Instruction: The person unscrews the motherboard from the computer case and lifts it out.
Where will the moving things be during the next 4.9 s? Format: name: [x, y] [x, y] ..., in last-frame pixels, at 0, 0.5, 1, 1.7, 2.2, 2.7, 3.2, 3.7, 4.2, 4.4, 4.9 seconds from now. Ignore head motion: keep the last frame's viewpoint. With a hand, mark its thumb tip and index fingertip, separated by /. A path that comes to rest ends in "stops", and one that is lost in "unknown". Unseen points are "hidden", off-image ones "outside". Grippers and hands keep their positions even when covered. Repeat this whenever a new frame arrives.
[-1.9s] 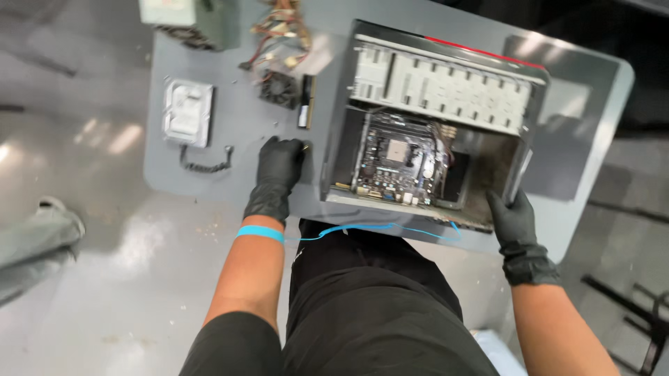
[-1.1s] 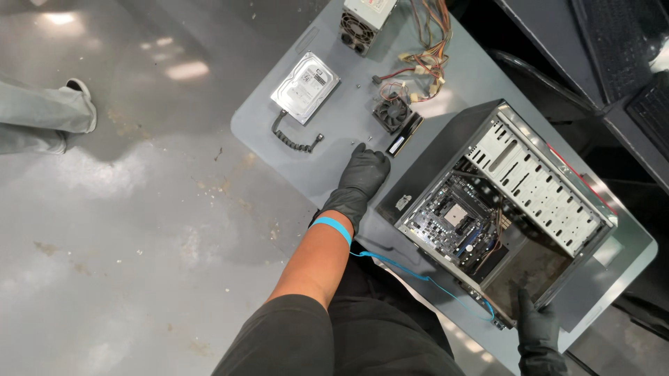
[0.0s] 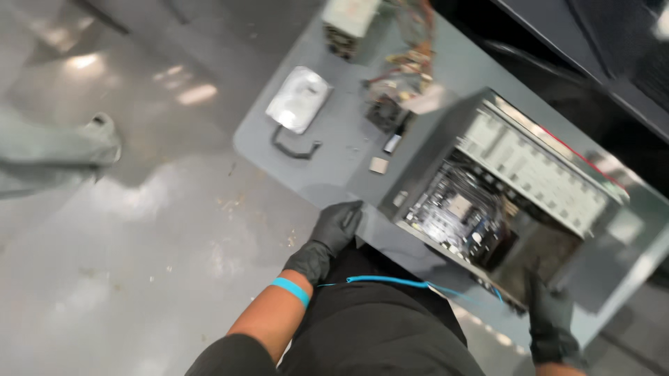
small square silver CPU chip: [378, 165] hidden hidden hidden hidden [474, 232] [472, 260] [482, 246] [483, 247] [482, 246] [481, 232]
left hand: [360, 218]/[362, 208] [407, 203]/[400, 171] [391, 175]/[405, 156] [381, 188]/[389, 166] [382, 172]/[382, 170] [461, 251]/[488, 207] [469, 266]/[485, 237] [466, 244]/[471, 220] [456, 245]/[467, 219] [457, 244]/[470, 218] [469, 229]/[481, 201]
right hand: [531, 280]/[532, 282] [541, 295]/[538, 284] [542, 318]/[542, 305] [553, 293]/[567, 283] [557, 296]/[571, 287] [495, 274]/[527, 243] [465, 263]/[466, 250] [478, 254]/[481, 245] [467, 258]/[486, 239] [469, 256]/[482, 239] [467, 247]/[475, 229]

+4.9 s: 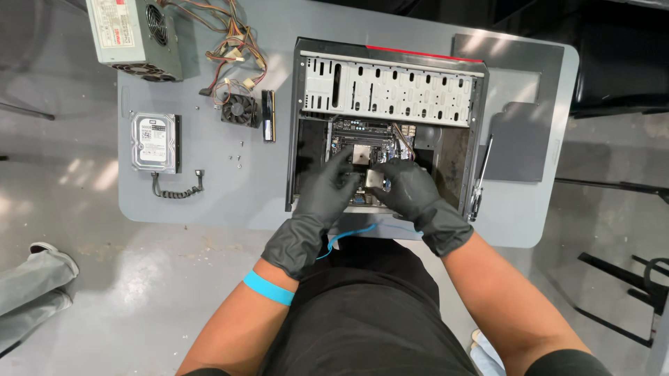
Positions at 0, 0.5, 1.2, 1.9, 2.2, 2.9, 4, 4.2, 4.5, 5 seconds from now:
small square silver CPU chip: [374, 180] [360, 158] [357, 158] [356, 158] [358, 158] stops
left hand: [356, 186]/[353, 154] [340, 202]/[341, 185] [333, 195]/[336, 178] [334, 194]/[337, 176] [334, 196]/[335, 179] [335, 195]/[337, 178] [337, 197]/[340, 182] [342, 198]/[343, 184] [354, 191]/[361, 176] [353, 186]/[360, 161]
right hand: [376, 198]/[375, 177] [363, 179]/[367, 163] [362, 176]/[361, 152] [357, 177]/[353, 155] [360, 177]/[362, 156] [360, 177]/[362, 157] [368, 185]/[362, 175] [373, 187]/[367, 177] [388, 174]/[384, 158] [382, 169]/[378, 160]

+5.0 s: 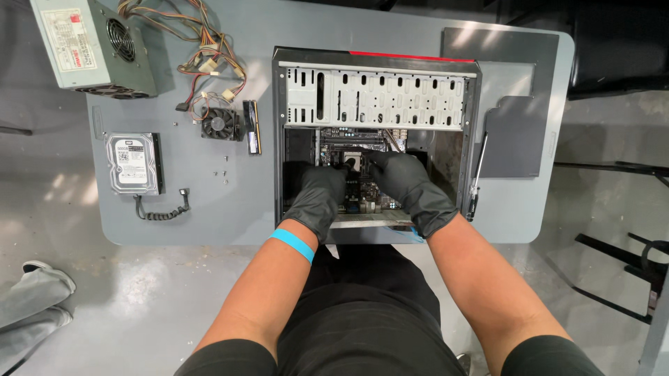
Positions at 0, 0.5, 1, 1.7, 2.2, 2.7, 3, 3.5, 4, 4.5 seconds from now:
left hand: [344, 196]/[350, 167] [342, 199]/[352, 165] [338, 207]/[354, 169] [367, 191]/[349, 176] [351, 191]/[354, 179] [291, 193]/[272, 165] [288, 199]/[273, 168] [286, 198]/[275, 167] [288, 191]/[275, 163] [286, 192]/[273, 163]
right hand: [374, 173]/[369, 163] [373, 186]/[366, 179] [373, 190]/[374, 189] [363, 207]/[360, 185] [398, 187]/[392, 171] [451, 173]/[466, 151] [458, 172]/[463, 170] [456, 175]/[468, 160] [452, 176]/[467, 159] [417, 189]/[414, 183]

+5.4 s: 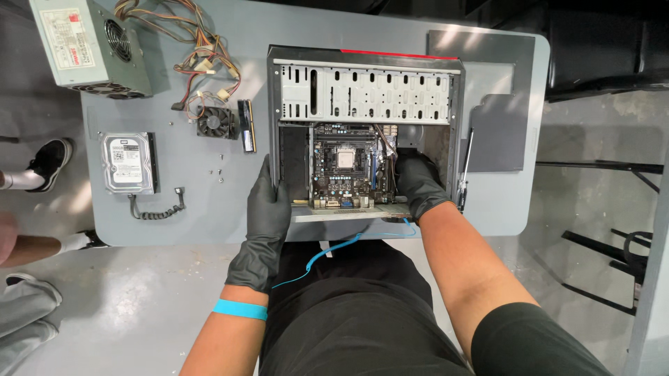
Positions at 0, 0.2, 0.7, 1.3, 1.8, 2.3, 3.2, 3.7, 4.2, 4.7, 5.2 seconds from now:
left hand: [282, 188]/[268, 158] [281, 188]/[267, 159] [279, 189]/[267, 159] [281, 189]/[266, 159] [280, 190]/[266, 160] [307, 201]/[303, 170] [401, 173]/[383, 176] [387, 177]/[363, 187] [378, 183]/[360, 184] [366, 192]/[350, 182] [366, 146]/[364, 163]
right hand: [388, 177]/[398, 173] [397, 175]/[403, 173] [407, 172]/[407, 169] [404, 176]/[404, 174] stops

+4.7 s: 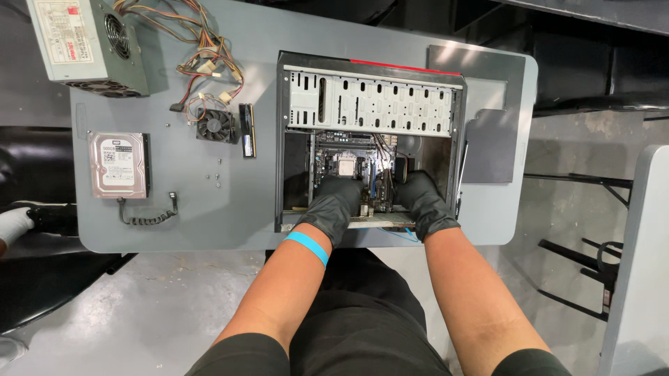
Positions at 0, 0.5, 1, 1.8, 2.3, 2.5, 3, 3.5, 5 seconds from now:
left hand: [365, 201]/[348, 190] [365, 155]/[362, 172] [393, 188]/[366, 192] [387, 189]/[361, 189] [390, 190]/[366, 186] [390, 188]/[360, 185] [386, 196]/[366, 184] [376, 200]/[349, 182] [374, 177]/[327, 161]

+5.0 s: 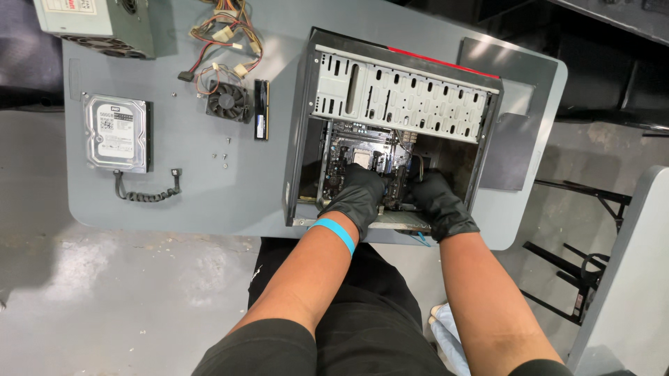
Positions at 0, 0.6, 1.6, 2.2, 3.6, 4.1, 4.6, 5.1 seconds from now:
left hand: [388, 175]/[340, 152] [399, 165]/[351, 151] [389, 175]/[363, 165] [392, 189]/[371, 187] [400, 185]/[356, 171] [369, 204]/[378, 188] [362, 219]/[367, 201] [368, 225]/[365, 207]
right hand: [411, 187]/[415, 189] [409, 186]/[411, 189] [402, 184]/[406, 185] [395, 184]/[404, 184] [400, 179]/[412, 182] [411, 165]/[415, 169] [404, 183]/[409, 183] [401, 187]/[409, 186]

